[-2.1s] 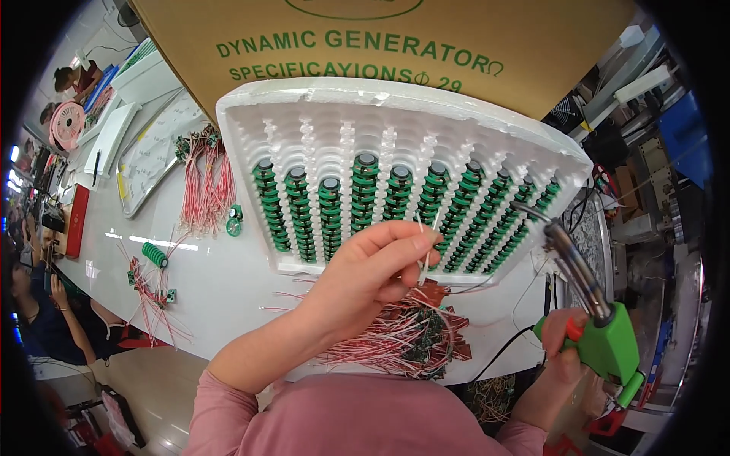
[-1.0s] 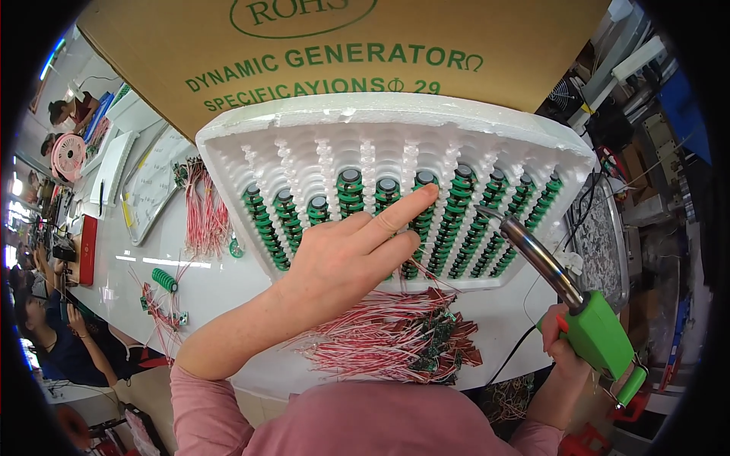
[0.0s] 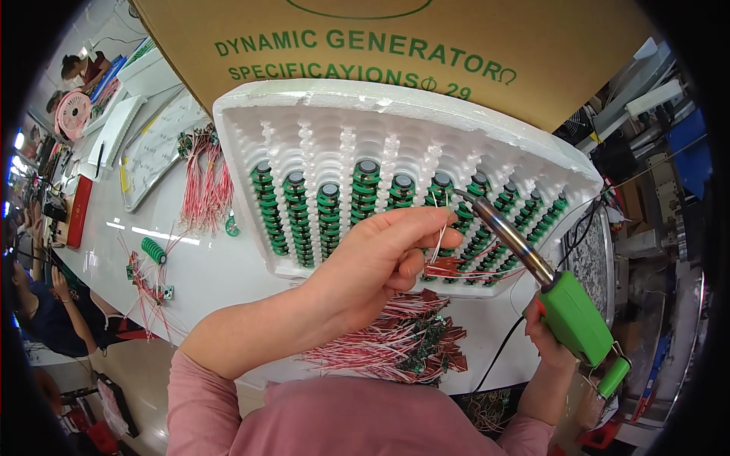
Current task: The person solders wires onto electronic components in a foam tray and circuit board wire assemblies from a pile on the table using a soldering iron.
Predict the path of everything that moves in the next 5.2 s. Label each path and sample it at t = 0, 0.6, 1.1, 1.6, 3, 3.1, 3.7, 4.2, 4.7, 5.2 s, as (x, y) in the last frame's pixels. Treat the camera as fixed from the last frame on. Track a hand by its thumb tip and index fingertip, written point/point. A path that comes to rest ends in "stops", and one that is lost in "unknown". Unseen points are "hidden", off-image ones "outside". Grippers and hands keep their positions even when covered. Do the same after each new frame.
right hand: (519, 326)/(528, 307) (533, 311)/(539, 298) (532, 306)/(540, 294) (535, 309)/(541, 293) (534, 305)/(541, 294) (534, 304)/(540, 292) (531, 294)/(541, 298) (534, 298)/(542, 297) (532, 303)/(545, 288) (529, 311)/(544, 285)

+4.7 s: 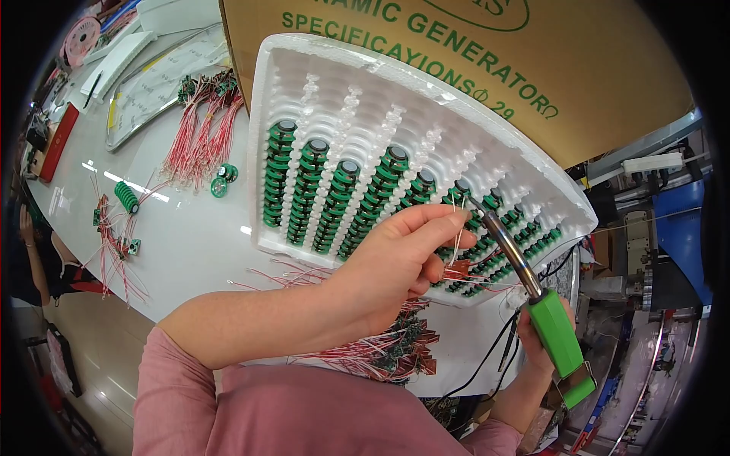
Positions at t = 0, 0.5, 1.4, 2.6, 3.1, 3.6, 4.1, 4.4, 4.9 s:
left hand: (461, 217)/(465, 220) (460, 217)/(463, 221) (460, 215)/(463, 220) (459, 213)/(464, 222) (461, 214)/(465, 221) (457, 216)/(463, 222) (449, 223)/(452, 204) (454, 229)/(458, 230) (452, 220)/(459, 228)

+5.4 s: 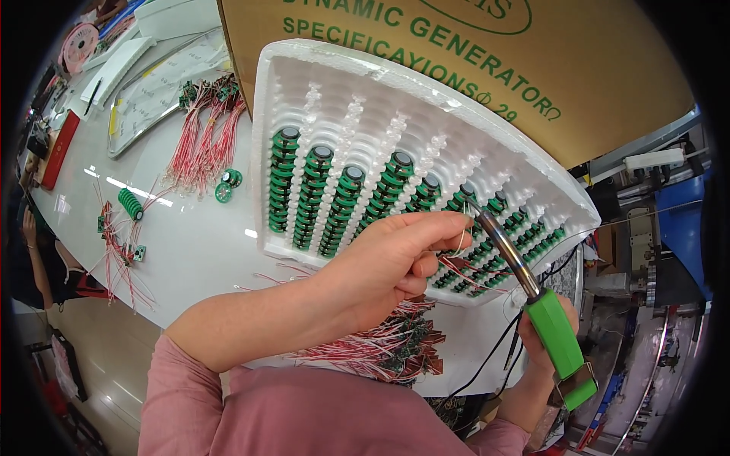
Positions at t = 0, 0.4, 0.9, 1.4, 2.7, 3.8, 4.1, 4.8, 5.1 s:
green soldering gun: (547, 315) (548, 315) (548, 312) (548, 313) (571, 319) (585, 326) (588, 327) (584, 321) (575, 319)
small circuit board with red and white wires: (454, 263) (455, 262) (456, 261) (455, 261) (456, 260) (465, 266) (454, 263) (449, 266) (422, 334)
round green speaker component: (468, 190) (468, 190) (468, 190) (468, 190) (468, 190) (468, 190) (468, 190) (470, 198) (453, 265)
left hand: (457, 221)/(462, 232) (458, 219)/(461, 231) (458, 217)/(464, 227) (456, 217)/(462, 227) (456, 216)/(463, 225) (487, 218)/(481, 219) (478, 222)/(476, 221) (475, 227)/(474, 225) (436, 300)/(441, 293)
right hand: (522, 313)/(530, 313) (522, 313)/(531, 311) (523, 312)/(531, 310) (518, 315)/(533, 298) (525, 318)/(531, 320) (558, 347)/(549, 307) (556, 349)/(559, 304) (559, 344)/(554, 302) (550, 339)/(537, 308)

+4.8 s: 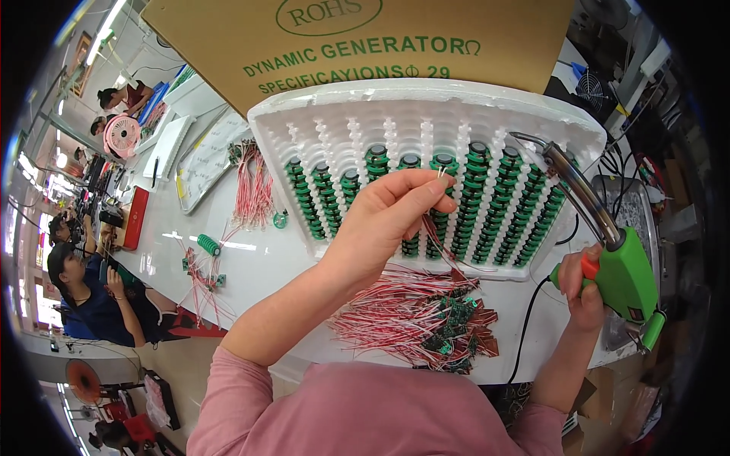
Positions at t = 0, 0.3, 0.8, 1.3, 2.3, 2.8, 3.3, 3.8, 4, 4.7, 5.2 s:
green soldering gun: (623, 260) (617, 262) (634, 271) (604, 376) (572, 418) (588, 361) (648, 381) (657, 362) (644, 352) (657, 348) (655, 353)
small circuit board with red and white wires: (431, 228) (407, 292) (187, 295) hidden hidden hidden hidden hidden hidden hidden hidden
round green speaker component: (444, 163) (434, 225) (211, 262) (217, 250) stops
small circuit board with red and white wires: hidden hidden hidden hidden hidden (429, 329) (559, 361) (577, 337) (551, 332) (559, 327) (558, 325)
left hand: (438, 185)/(450, 185) (407, 256)/(420, 252) (206, 277)/(209, 275) (297, 296)/(296, 282) (442, 280)/(447, 274) (405, 331)/(411, 306) (469, 354)/(490, 318) (397, 312)/(408, 299) (388, 309)/(395, 294) (403, 300)/(406, 275) (412, 292)/(420, 281)
right hand: (594, 295)/(582, 246) (589, 292)/(574, 260) (610, 282)/(600, 235) (563, 392)/(578, 347) (512, 422)/(527, 400) (518, 351)/(531, 345) (570, 361)/(605, 344) (598, 332)/(637, 313) (579, 329)/(621, 307) (589, 324)/(635, 304) (588, 328)/(636, 310)

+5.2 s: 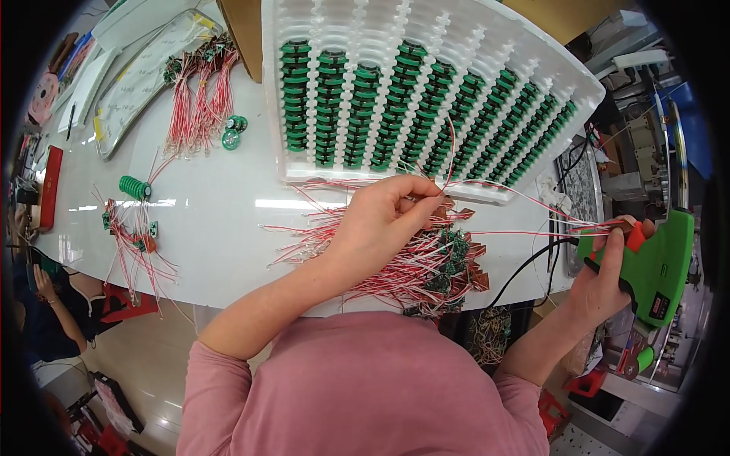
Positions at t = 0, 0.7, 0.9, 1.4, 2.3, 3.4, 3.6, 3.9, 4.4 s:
green soldering gun: (664, 251) (638, 266) (637, 270) (626, 278) (514, 221) (512, 225) (518, 223) (511, 219) (550, 210)
small circuit board with red and white wires: (599, 228) (573, 245) (574, 245) (469, 205) (455, 218) (450, 212) (453, 208) (449, 206) (469, 225)
left hand: (436, 206)/(436, 196) (432, 196)/(440, 183) (429, 192)/(437, 179) (438, 217)/(439, 206) (438, 228)/(439, 214) (431, 210)/(435, 189) (430, 214)/(437, 196) (437, 224)/(445, 196) (435, 236)/(437, 229)
right hand: (612, 234)/(642, 222) (584, 247)/(610, 235) (582, 245)/(606, 229) (575, 257)/(593, 236) (453, 237)/(488, 204) (459, 226)/(490, 204) (465, 226)/(497, 198) (459, 220)/(487, 201) (488, 205)/(509, 192)

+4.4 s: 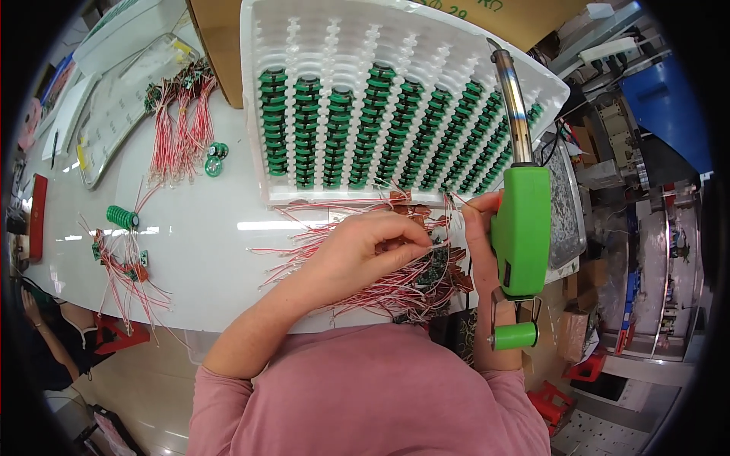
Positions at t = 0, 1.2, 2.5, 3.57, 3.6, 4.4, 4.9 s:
green soldering gun: (524, 211) (637, 229) (527, 243) (510, 242) (509, 242) (492, 275) (524, 231)
small circuit board with red and white wires: (447, 234) (475, 227) (501, 270) (486, 258) (485, 259) (454, 273) (476, 276)
left hand: (416, 247)/(417, 240) (493, 230)/(498, 215) (488, 285)/(486, 260) (477, 273)/(476, 245) (477, 274)/(475, 246) (458, 245)/(454, 226) (476, 275)/(478, 261)
right hand: (463, 213)/(483, 199) (597, 224)/(608, 201) (499, 282)/(508, 243) (498, 272)/(514, 236) (497, 272)/(513, 236) (468, 285)/(488, 254) (477, 258)/(495, 223)

